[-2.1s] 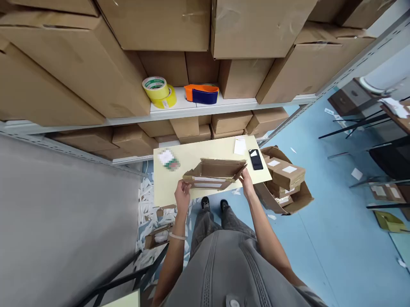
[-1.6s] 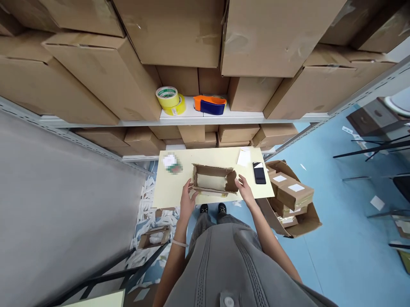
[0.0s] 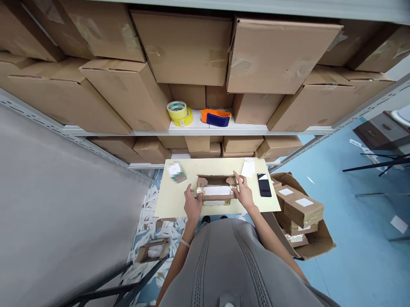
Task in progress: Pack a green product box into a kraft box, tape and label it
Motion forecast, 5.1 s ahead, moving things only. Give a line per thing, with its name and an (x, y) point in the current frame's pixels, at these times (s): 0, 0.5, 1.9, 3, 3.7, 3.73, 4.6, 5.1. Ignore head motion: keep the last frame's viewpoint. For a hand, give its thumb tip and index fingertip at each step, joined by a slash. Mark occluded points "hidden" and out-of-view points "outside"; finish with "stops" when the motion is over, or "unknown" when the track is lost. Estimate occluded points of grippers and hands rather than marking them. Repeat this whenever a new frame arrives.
orange and blue tape dispenser: (216, 118) (216, 118) (216, 118) (216, 118) (215, 118) (214, 118) (228, 169) (224, 175)
left hand: (200, 193)/(191, 185) (201, 193)/(199, 181) (216, 190)/(214, 177) (211, 187)/(210, 176) stops
right hand: (234, 189)/(235, 172) (235, 192)/(233, 180) (231, 188)/(232, 175) (227, 183)/(227, 172) (220, 126)/(220, 116) (219, 123)/(219, 114) (229, 156)/(229, 168) (229, 165)/(230, 173)

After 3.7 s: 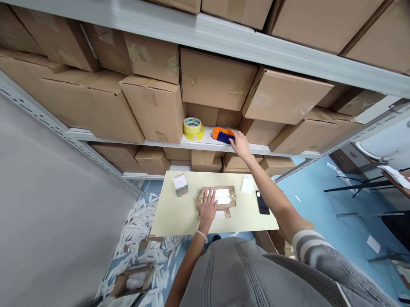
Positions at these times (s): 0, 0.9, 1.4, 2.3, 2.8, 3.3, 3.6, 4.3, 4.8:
orange and blue tape dispenser: (224, 136) (233, 184) (228, 190) (225, 191) (226, 191) (222, 191) (215, 192) (214, 193) (212, 193)
right hand: (230, 141)/(231, 133) (236, 172)/(235, 184) (234, 180)/(234, 188) (232, 181)/(233, 189) (232, 182)/(233, 190) (228, 182)/(230, 189) (222, 184)/(225, 190) (219, 184)/(223, 190) (217, 184)/(221, 189)

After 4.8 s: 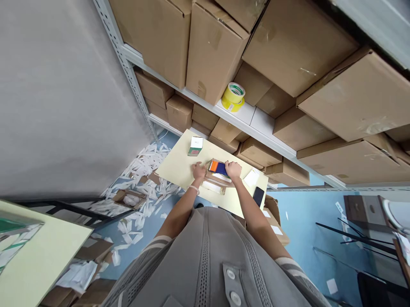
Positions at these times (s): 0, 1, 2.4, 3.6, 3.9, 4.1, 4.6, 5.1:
orange and blue tape dispenser: (218, 167) (221, 168) (243, 181) (255, 119) (259, 121) stops
left hand: (206, 164)/(203, 163) (215, 166)/(217, 160) (215, 161)/(216, 159) (214, 161)/(216, 159) (213, 161)/(216, 159) (214, 161)/(216, 159) (218, 168)/(212, 159) (218, 167)/(214, 160)
right hand: (228, 161)/(229, 168) (231, 162)/(231, 169) (247, 178)/(246, 180) (259, 119)/(261, 120) (265, 138)/(269, 135) (246, 165)/(244, 166) (236, 173)/(236, 174) (235, 173)/(236, 174)

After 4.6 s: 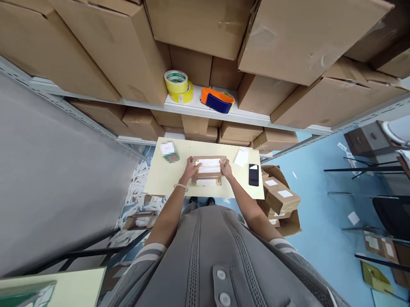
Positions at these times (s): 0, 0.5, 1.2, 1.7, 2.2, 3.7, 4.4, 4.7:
left hand: (200, 163)/(193, 156) (201, 163)/(195, 157) (193, 157)/(198, 166) (186, 158)/(195, 159) (200, 169)/(194, 169) (204, 183)/(196, 169) (202, 184)/(185, 170) (202, 184)/(185, 171)
right hand: (221, 161)/(223, 161) (220, 161)/(222, 161) (234, 160)/(227, 163) (247, 168)/(237, 172) (232, 174)/(229, 178) (224, 181)/(231, 169) stops

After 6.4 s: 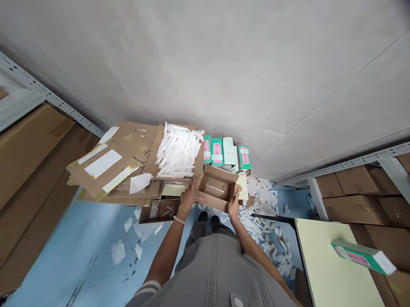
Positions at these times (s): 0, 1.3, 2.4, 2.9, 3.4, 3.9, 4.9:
handful of white paper packets: hidden hidden (184, 153) (221, 173) (221, 172) (218, 174) (220, 176)
left hand: (201, 200)/(195, 179) (178, 167)/(184, 159) (188, 153)/(190, 149) (223, 175)/(223, 171) (224, 178)/(222, 165) (222, 177)/(216, 160) (224, 171)/(223, 168)

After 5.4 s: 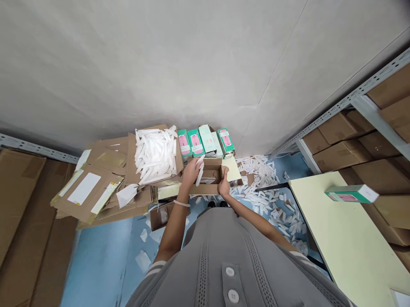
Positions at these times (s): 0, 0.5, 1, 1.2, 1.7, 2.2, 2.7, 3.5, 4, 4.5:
handful of white paper packets: (200, 167) (208, 178) (205, 177) (205, 177) (204, 177) (205, 178) (204, 177) hidden hidden hidden
handful of white paper packets: hidden hidden hidden hidden (149, 173) (147, 171) (172, 167) (199, 167) (208, 176) (205, 175)
left hand: (201, 162)/(202, 161) (211, 176)/(210, 170) (166, 168)/(161, 158) (163, 175)/(156, 163) (158, 180)/(159, 175) (149, 176)/(154, 172) (166, 170)/(172, 165) (197, 168)/(202, 165) (207, 179)/(209, 172) (169, 169)/(169, 164)

